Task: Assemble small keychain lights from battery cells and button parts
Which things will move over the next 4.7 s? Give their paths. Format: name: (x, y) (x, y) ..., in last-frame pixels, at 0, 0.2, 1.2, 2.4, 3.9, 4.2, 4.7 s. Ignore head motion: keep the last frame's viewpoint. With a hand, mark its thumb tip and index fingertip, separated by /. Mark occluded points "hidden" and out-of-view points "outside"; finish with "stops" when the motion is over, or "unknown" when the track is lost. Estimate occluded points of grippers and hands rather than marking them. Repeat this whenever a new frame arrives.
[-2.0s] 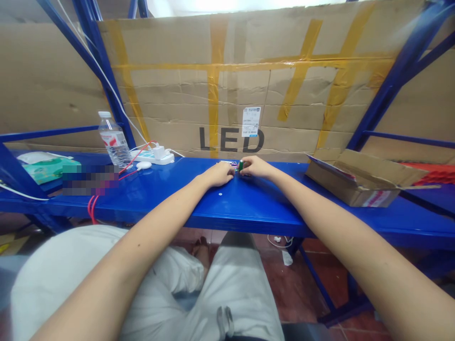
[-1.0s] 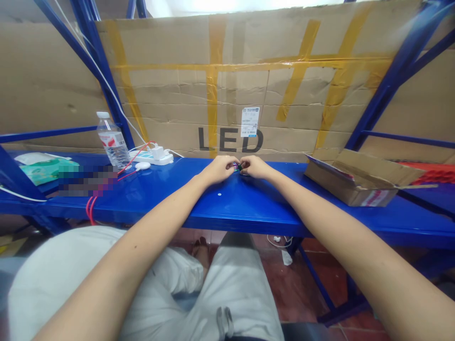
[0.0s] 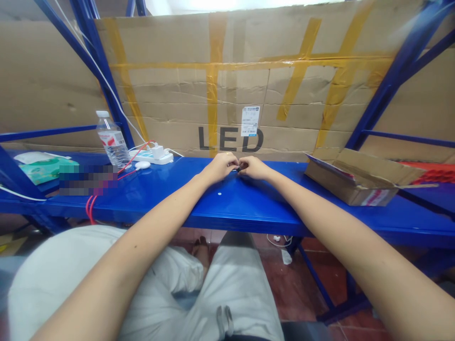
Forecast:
green keychain light: (237, 169) (237, 169) (223, 162) (231, 164) stops
left hand: (237, 167)/(239, 168) (236, 166)/(238, 169) (223, 157)/(226, 155) (232, 166)/(234, 167) (238, 169)/(234, 168) stops
right hand: (240, 175)/(239, 171) (239, 176)/(240, 171) (243, 172)/(241, 170) (237, 163)/(236, 164) (236, 170)/(242, 174) (236, 172)/(243, 175) (236, 168)/(241, 172)

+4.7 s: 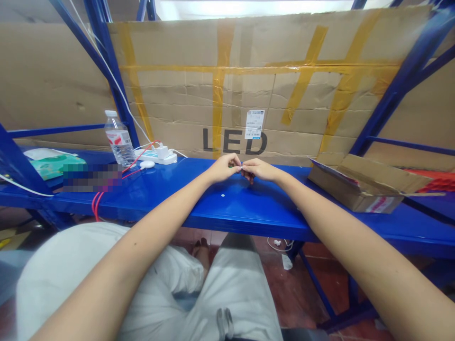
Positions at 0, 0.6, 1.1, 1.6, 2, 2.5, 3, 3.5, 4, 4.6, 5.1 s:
left hand: (243, 169)/(240, 167) (242, 167)/(238, 166) (234, 169)/(233, 169) (233, 170)/(234, 169) (234, 171)/(235, 170) (235, 170)/(237, 171) (232, 171)/(234, 171) (233, 165)/(231, 161) (234, 147)/(240, 154) (222, 140)/(237, 152) (219, 143)/(236, 158)
right hand: (239, 170)/(244, 175) (242, 166)/(244, 172) (251, 177)/(249, 177) (241, 169)/(242, 172) (241, 170)/(242, 171) (239, 172)/(237, 175) (239, 170)/(237, 173) (239, 169)/(236, 166) (234, 169)/(240, 170) (234, 170)/(238, 172) (236, 170)/(233, 172)

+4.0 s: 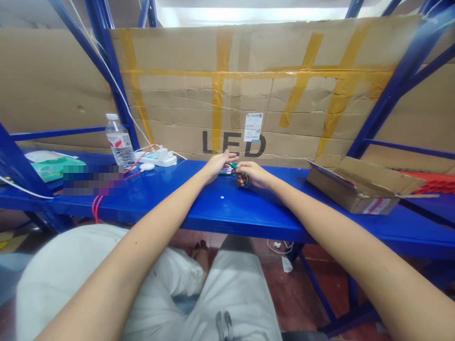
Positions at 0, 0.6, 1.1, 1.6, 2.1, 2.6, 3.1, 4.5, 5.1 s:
green keychain light: (234, 167) (231, 170) (232, 172) (233, 172) (233, 172) (233, 172) (234, 170) (228, 176) (227, 176)
left hand: (233, 149)/(239, 156) (221, 142)/(236, 154) (218, 145)/(235, 160) (215, 151)/(235, 163) (215, 149)/(235, 163) (214, 149)/(235, 161) (215, 149)/(235, 161) (223, 176)/(220, 175) (206, 174)/(206, 171)
right hand: (233, 171)/(239, 172) (233, 172)/(237, 174) (235, 172)/(232, 175) (236, 173)/(230, 175) (236, 173)/(233, 176) (237, 172)/(234, 175) (239, 170)/(241, 175) (245, 174)/(238, 176) (252, 177)/(249, 178)

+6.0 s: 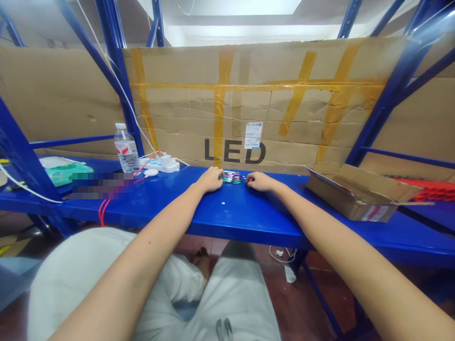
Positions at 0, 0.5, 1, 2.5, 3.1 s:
left hand: (220, 179)/(223, 178) (225, 185)/(228, 184) (228, 177)/(231, 177) (229, 181)/(230, 186) (231, 182)/(229, 189)
right hand: (250, 184)/(245, 184) (237, 186)/(234, 185) (239, 178)/(240, 182) (235, 184)/(239, 184) (236, 184)/(241, 186)

